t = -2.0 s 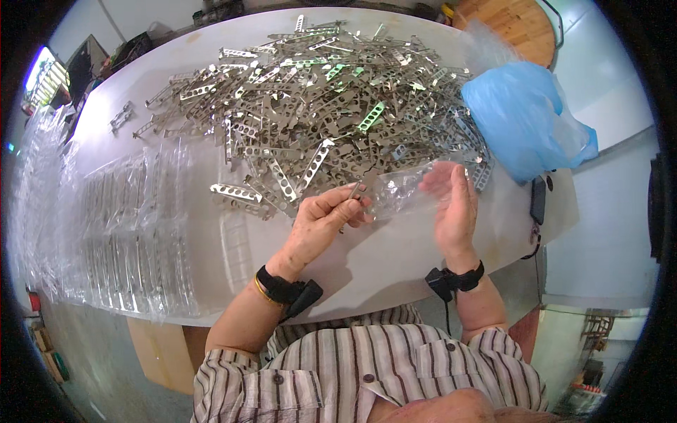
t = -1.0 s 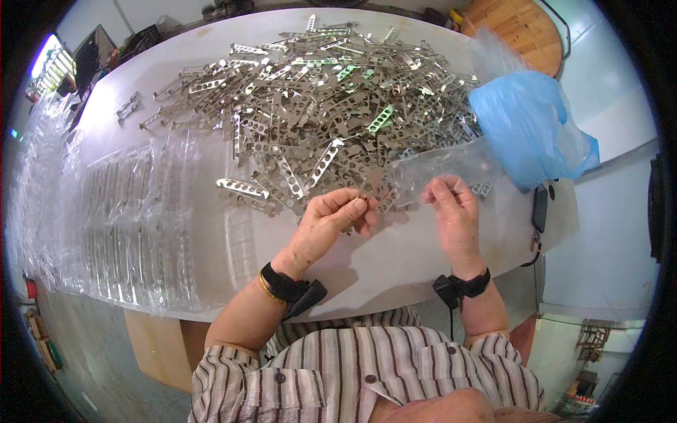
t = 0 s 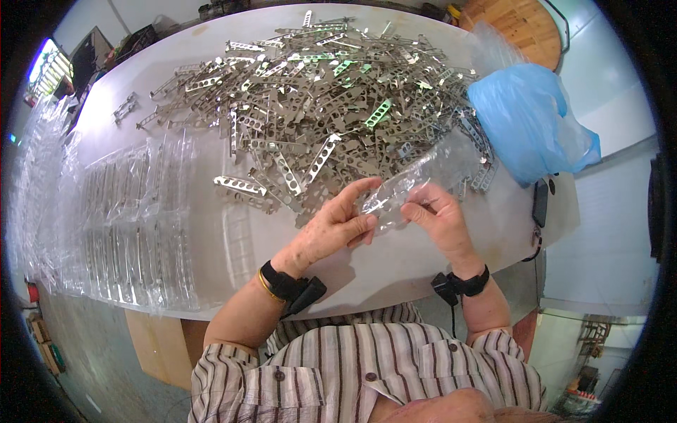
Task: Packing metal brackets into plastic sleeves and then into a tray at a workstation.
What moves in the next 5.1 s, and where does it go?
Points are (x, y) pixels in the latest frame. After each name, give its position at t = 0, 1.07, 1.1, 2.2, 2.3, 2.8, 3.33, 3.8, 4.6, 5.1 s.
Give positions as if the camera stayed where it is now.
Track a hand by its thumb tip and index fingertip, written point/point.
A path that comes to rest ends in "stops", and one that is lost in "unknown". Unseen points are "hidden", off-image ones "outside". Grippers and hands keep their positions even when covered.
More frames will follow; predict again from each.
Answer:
clear plastic sleeve: (421, 180) (419, 199) (420, 199) (411, 213) (411, 212) (403, 206) (396, 201) (395, 208) (406, 213) (408, 215)
perforated metal bracket: (370, 209) (386, 212) (386, 212) (393, 217) (396, 217) (388, 207) (388, 205) (389, 206) (398, 217) (401, 219)
left hand: (373, 216)/(377, 185) (380, 213)/(377, 211) (380, 213)/(378, 211) (371, 225)/(381, 217) (377, 222)/(381, 218) (378, 219)/(375, 217) (373, 214)/(370, 212) (374, 219)/(373, 219) (377, 225)/(385, 216) (376, 217)/(374, 226)
right hand: (405, 206)/(406, 201) (386, 223)/(386, 211) (385, 223)/(385, 210) (388, 228)/(384, 213) (386, 230)/(383, 217) (384, 225)/(382, 210) (404, 206)/(400, 192) (389, 209)/(388, 205) (415, 199)/(407, 202) (417, 199)/(413, 204)

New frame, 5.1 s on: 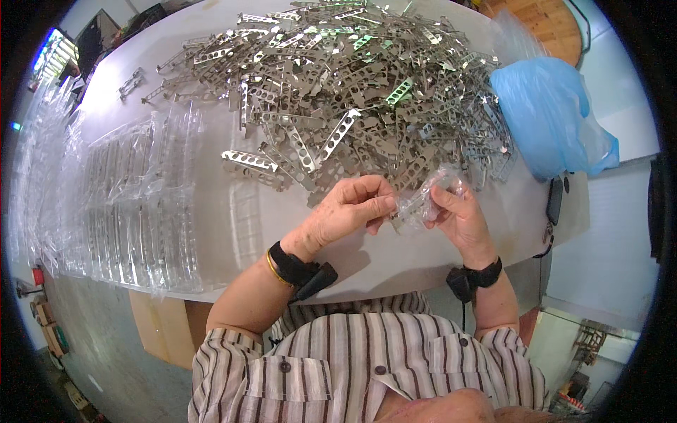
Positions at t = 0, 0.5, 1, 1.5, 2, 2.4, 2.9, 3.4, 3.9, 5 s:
clear plastic sleeve: (427, 200) (429, 193) (431, 192) (436, 185) (432, 189) (429, 192) (430, 192) (432, 184) (435, 185) (428, 202)
perforated metal bracket: (420, 204) (429, 195) (434, 188) (437, 180) (432, 186) (429, 192) (430, 192) (436, 182) (438, 183) (421, 196)
left hand: (395, 201)/(391, 210) (385, 188)/(385, 197) (388, 195)/(384, 197) (395, 192)/(388, 195) (391, 191)/(383, 197) (383, 180)/(384, 180) (389, 187)/(389, 184) (376, 172)/(373, 179) (392, 195)/(389, 198) (398, 212)/(400, 204)
right hand: (438, 184)/(433, 188) (448, 182)/(445, 185) (452, 180)/(449, 179) (453, 181)/(453, 178) (445, 186)/(446, 184) (435, 195)/(436, 192) (432, 194)/(432, 190) (447, 185)/(447, 182) (453, 182)/(449, 178) (425, 202)/(424, 197)

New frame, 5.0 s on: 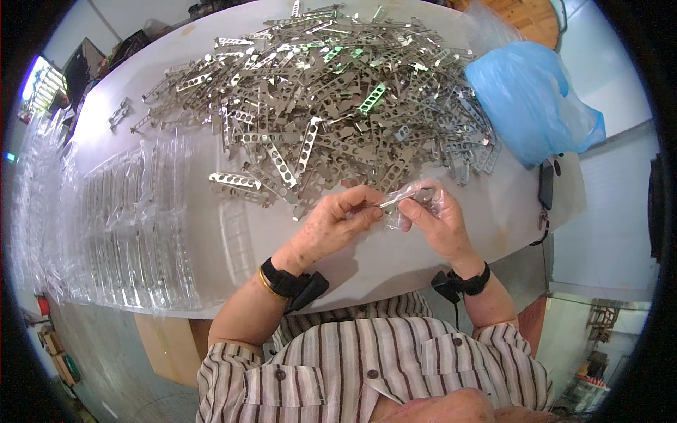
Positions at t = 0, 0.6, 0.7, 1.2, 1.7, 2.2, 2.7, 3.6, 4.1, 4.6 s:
clear plastic sleeve: (409, 203) (406, 201) (406, 201) (412, 194) (406, 192) (413, 206) (391, 219) (164, 267) (166, 243) (176, 236)
perforated metal bracket: (402, 198) (403, 202) (404, 202) (421, 196) (417, 194) (416, 206) (391, 218) (165, 271) (171, 249) (179, 243)
left hand: (380, 216)/(383, 208) (378, 214)/(378, 213) (378, 212)/(379, 209) (364, 192)/(364, 193) (359, 185)/(356, 175) (376, 244)/(378, 206) (363, 253)/(363, 228) (160, 272)/(154, 268) (179, 258)/(174, 256) (187, 267)/(182, 264)
right hand: (406, 204)/(405, 199) (404, 202)/(406, 198) (406, 199)/(408, 196) (437, 188)/(438, 185) (437, 187)/(439, 184) (434, 189)/(437, 190) (403, 203)/(408, 202) (359, 232)/(364, 229) (353, 230)/(363, 231) (351, 231)/(363, 231)

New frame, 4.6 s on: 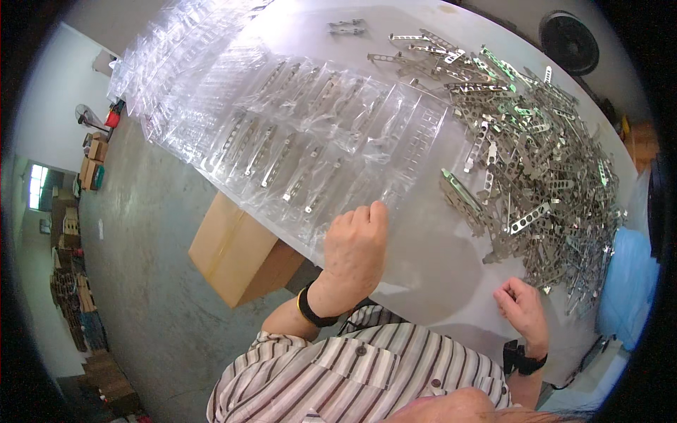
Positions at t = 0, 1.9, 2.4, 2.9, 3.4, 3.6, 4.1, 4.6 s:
clear plastic sleeve: (383, 196) (370, 221) stops
perforated metal bracket: (379, 202) (366, 220) stops
perforated metal bracket: hidden (487, 243) (508, 251) (518, 277) (518, 277) (511, 279) stops
left hand: (372, 229)/(375, 226) (498, 235)/(475, 239) (507, 248)/(499, 248) (509, 272)/(505, 272) (511, 253)/(512, 242) stops
right hand: (500, 293)/(503, 298) (495, 310)/(498, 301) (505, 305)/(507, 291) (534, 289)/(540, 272) (512, 313)/(524, 300) (501, 321)/(512, 305) (497, 322)/(504, 312) (498, 319)/(506, 311)

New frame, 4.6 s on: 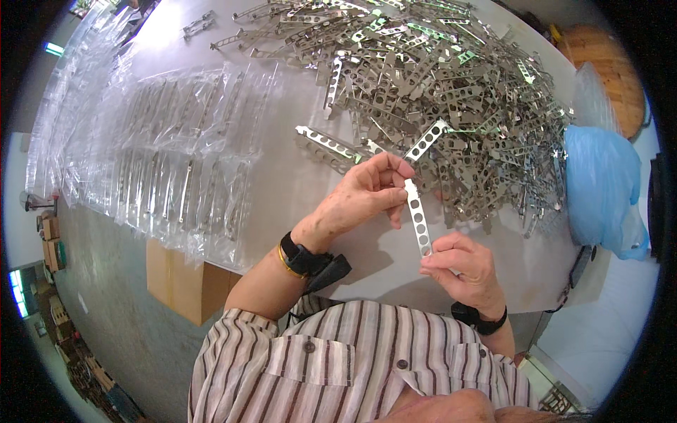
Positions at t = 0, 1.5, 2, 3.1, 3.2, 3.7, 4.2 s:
perforated metal bracket: (419, 220) (463, 223) (466, 224) (487, 206) (486, 206) (478, 210) (479, 194)
perforated metal bracket: (426, 141) (426, 140) (411, 186) (450, 227) (448, 227) (443, 207) (454, 176)
left hand: (407, 194)/(412, 175) (407, 187)/(415, 175) (420, 181)/(421, 169) (441, 223)/(439, 216) (442, 225)/(440, 219) (437, 208)/(437, 214) (447, 171)/(448, 177)
right hand: (424, 271)/(427, 262) (455, 233)/(453, 237) (465, 229)/(459, 231) (466, 204)/(472, 209) (464, 205)/(470, 209) (479, 204)/(467, 204) (482, 192)/(474, 189)

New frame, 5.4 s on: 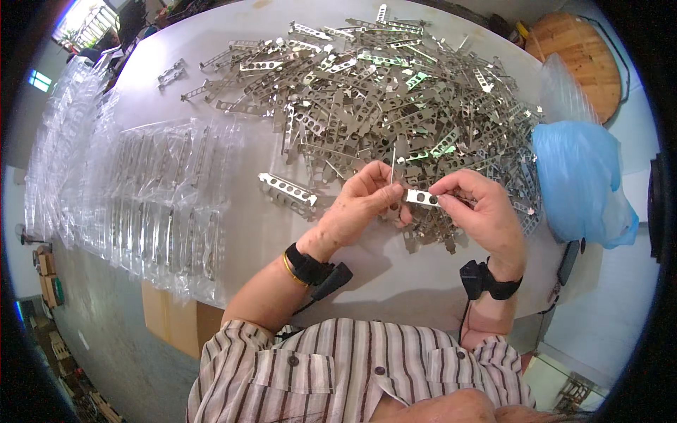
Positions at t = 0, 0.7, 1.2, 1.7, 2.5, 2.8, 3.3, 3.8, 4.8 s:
perforated metal bracket: (436, 201) (434, 174) (432, 195) (449, 184) (438, 190) (440, 192) (434, 194) stops
perforated metal bracket: (394, 180) (393, 180) (386, 177) (402, 175) (419, 190) (418, 191) stops
left hand: (397, 187)/(398, 184) (401, 190)/(394, 187) (393, 180)/(388, 178) (394, 169)/(401, 175) (412, 189)/(419, 192) (411, 189)/(417, 194) (409, 187)/(413, 193) (409, 189)/(416, 193) (411, 191)/(411, 200)
right hand: (445, 198)/(439, 188) (442, 179)/(445, 145) (443, 194)/(442, 185) (454, 182)/(454, 181) (438, 193)/(440, 187) (440, 194)/(440, 188) (435, 197)/(436, 191) (431, 198)/(432, 192) (431, 199)/(432, 196)

